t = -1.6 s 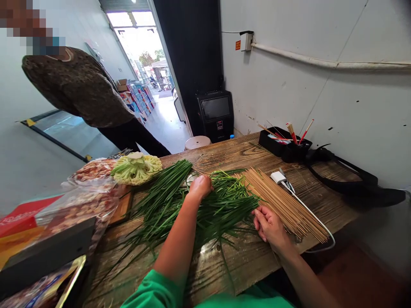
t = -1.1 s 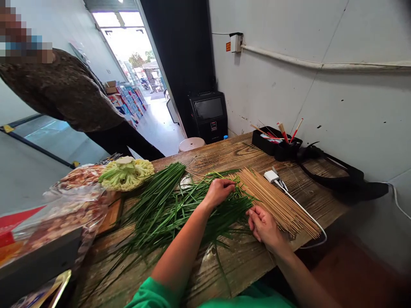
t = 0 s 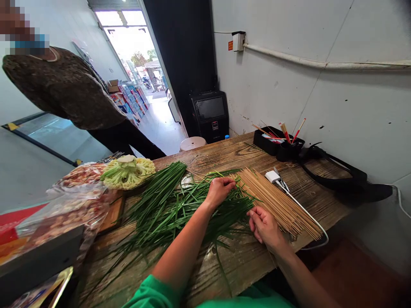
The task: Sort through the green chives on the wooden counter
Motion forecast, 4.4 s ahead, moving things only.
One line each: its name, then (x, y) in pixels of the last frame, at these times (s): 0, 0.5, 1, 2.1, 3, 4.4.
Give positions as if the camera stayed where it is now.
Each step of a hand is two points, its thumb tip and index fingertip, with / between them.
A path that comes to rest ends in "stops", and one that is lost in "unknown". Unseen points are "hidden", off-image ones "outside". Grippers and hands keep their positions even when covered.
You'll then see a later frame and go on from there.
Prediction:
left hand: (236, 183)/(237, 188) (236, 197)/(245, 197) (208, 184)/(209, 184) (234, 183)/(236, 186) (236, 184)/(237, 187) (213, 192)/(214, 193)

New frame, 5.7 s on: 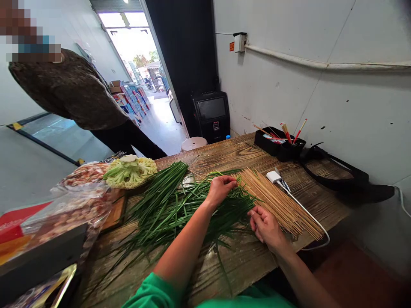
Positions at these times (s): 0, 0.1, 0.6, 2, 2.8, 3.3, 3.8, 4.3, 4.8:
left hand: (237, 183)/(237, 183) (237, 183)/(237, 183) (237, 182)/(237, 183) (236, 181)/(237, 185) (243, 196)/(247, 198) (216, 191)/(216, 191) (212, 184)/(211, 185) (213, 182)/(213, 183) (232, 183)/(231, 188)

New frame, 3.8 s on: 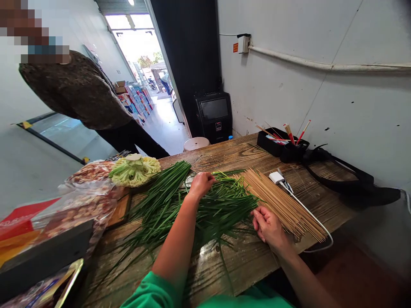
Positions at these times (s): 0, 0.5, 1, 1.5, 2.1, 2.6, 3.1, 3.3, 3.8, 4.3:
left hand: (215, 183)/(214, 185) (216, 182)/(215, 183) (235, 182)/(234, 188) (238, 184)/(242, 185) (238, 182)/(242, 183) (238, 184)/(242, 187) (233, 186)/(237, 185) (233, 189)/(234, 188) (236, 185)/(240, 180) (228, 182)/(229, 169)

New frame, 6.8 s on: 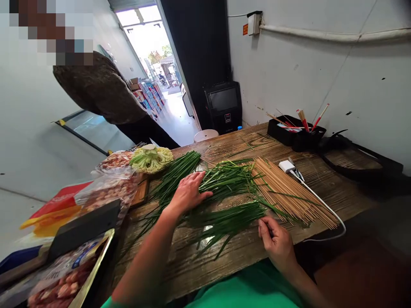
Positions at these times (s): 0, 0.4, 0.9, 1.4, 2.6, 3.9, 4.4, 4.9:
loose bunch of green chives: (222, 182) (219, 183) (213, 165) (222, 186) (208, 184) stops
left hand: (211, 193)/(208, 174) (201, 193)/(200, 189) (196, 168)/(205, 167) (206, 184)/(207, 182) (236, 176)/(238, 175) (217, 166)/(217, 163) (241, 183)/(243, 183) (243, 183)/(245, 182)

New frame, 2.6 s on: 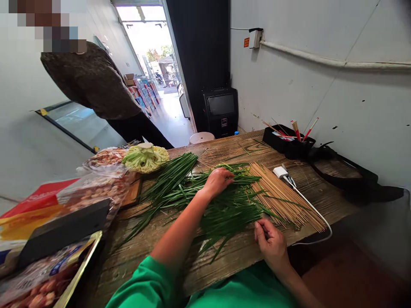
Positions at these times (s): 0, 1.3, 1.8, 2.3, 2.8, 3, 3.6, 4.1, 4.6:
left hand: (234, 180)/(235, 178) (218, 168)/(217, 165) (238, 186)/(240, 186) (241, 187)/(242, 185) (240, 187)/(242, 186) (240, 188)/(243, 186) (240, 188)/(243, 187) (240, 190)/(244, 188) (222, 182)/(225, 182)

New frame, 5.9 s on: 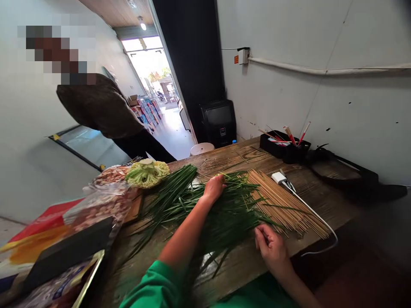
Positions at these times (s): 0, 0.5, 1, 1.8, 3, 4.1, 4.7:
left hand: (225, 186)/(225, 183) (227, 185)/(227, 185) (237, 191)/(238, 194) (239, 195)/(242, 194) (240, 195)/(243, 195) (231, 187)/(232, 186) (236, 193)/(236, 194)

